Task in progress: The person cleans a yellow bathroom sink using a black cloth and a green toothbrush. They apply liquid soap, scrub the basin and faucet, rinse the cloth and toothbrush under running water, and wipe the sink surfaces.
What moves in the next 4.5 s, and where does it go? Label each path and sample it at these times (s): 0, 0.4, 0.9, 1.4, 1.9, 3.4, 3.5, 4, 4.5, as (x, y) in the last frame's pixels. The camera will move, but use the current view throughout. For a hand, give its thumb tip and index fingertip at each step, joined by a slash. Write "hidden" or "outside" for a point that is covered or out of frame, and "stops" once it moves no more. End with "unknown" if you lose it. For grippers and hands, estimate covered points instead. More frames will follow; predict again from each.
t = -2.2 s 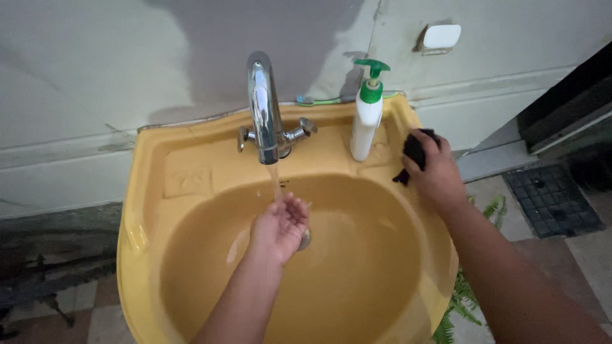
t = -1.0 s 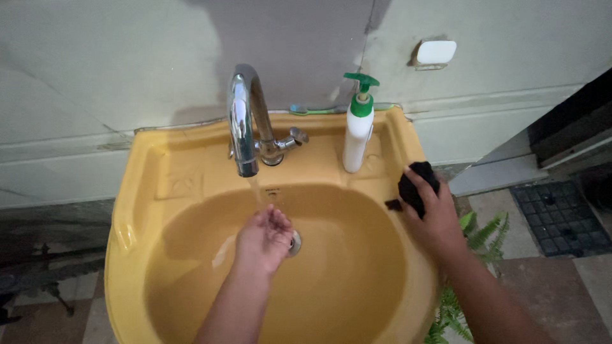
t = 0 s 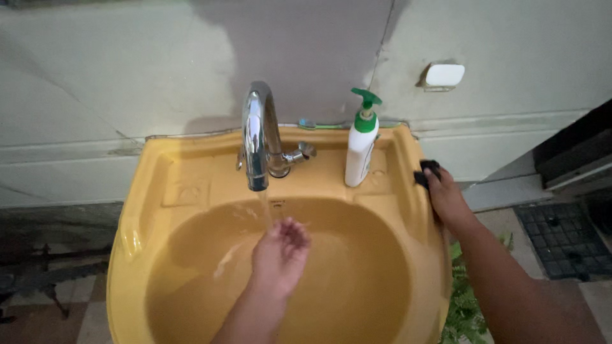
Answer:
black cloth: (427, 173) (420, 143) (418, 158) (410, 138) (424, 178) outside outside (277, 256) (288, 224)
left hand: (281, 224)/(289, 224) (403, 142)/(411, 145) (263, 219)/(272, 219) (399, 146)/(408, 150) (263, 280)/(263, 273) (195, 326)/(193, 323) (189, 322)/(189, 314) (164, 320)/(166, 308) (180, 322)/(181, 316)
right hand: (428, 173)/(429, 169) (408, 165)/(420, 149) (421, 164)/(427, 158) (406, 157)/(407, 145) (424, 182)/(428, 166) outside outside (289, 245)/(272, 242) (298, 212)/(290, 207)

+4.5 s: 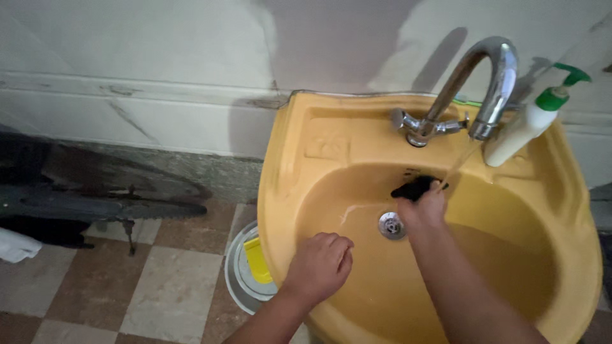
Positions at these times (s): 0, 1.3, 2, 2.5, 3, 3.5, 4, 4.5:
black cloth: (415, 188) (321, 209) (457, 192) (424, 286) (353, 201) (366, 239) (446, 233) (392, 307)
left hand: (349, 252)/(347, 248) (342, 251)/(335, 247) (345, 252)/(340, 252) (344, 248)/(337, 249) (340, 247)/(337, 240) (343, 245)/(340, 240) (345, 249)/(339, 246) (448, 167)/(459, 186)
right hand: (428, 179)/(422, 172) (312, 217)/(323, 205) (471, 210)/(442, 200) (432, 316)/(420, 297) (360, 226)/(357, 203) (361, 260)/(358, 237) (464, 263)/(447, 242) (388, 312)/(379, 302)

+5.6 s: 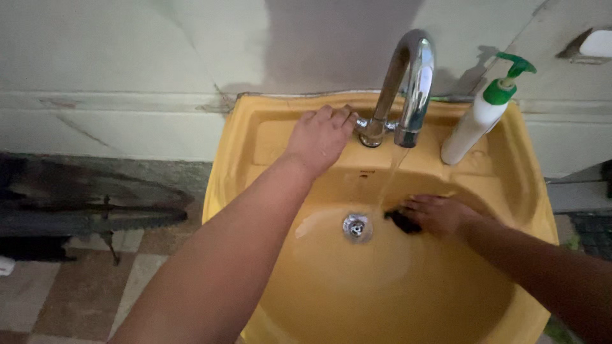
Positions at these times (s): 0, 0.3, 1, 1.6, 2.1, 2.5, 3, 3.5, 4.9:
black cloth: (404, 220) (383, 294) (394, 265) (316, 285) (375, 209) (381, 219) (279, 285) (312, 201) (371, 208)
left hand: (337, 135)/(350, 114) (339, 126)/(353, 117) (338, 129)/(350, 116) (334, 132)/(348, 116) (338, 131)/(351, 115) (334, 128)/(352, 112) (336, 132)/(352, 116) (335, 131)/(353, 114) (380, 196)/(375, 202)
right hand: (424, 222)/(396, 212) (402, 303)/(375, 287) (399, 272)/(380, 262) (321, 273)/(308, 255) (399, 223)/(381, 205) (402, 232)/(382, 211) (292, 291)/(285, 255) (295, 203)/(308, 196) (381, 198)/(375, 205)

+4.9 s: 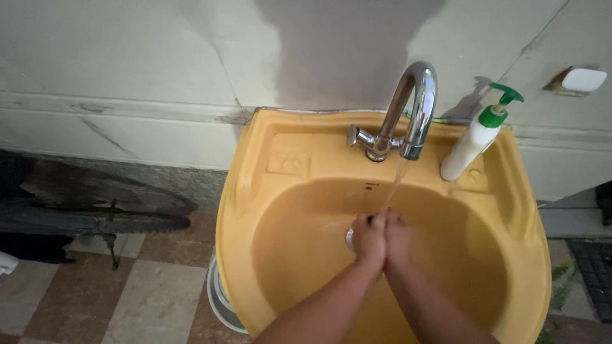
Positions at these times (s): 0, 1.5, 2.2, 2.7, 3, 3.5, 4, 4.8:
black cloth: (371, 221) hidden (381, 220) (382, 231) (397, 239) (379, 251) (381, 229) hidden
left hand: (379, 210)/(375, 215) (372, 223)/(376, 218) (368, 197)/(373, 206) (386, 235)/(376, 244) (387, 246)/(389, 238) (381, 213)/(377, 204) (367, 246)/(381, 217) (365, 237)/(365, 231)
right hand: (380, 211)/(375, 217) (373, 228)/(353, 229) (383, 202)/(383, 209) (401, 196)/(399, 202) (391, 222)/(381, 223) (392, 219)/(360, 231) (369, 236)/(370, 232) (368, 249)/(374, 237)

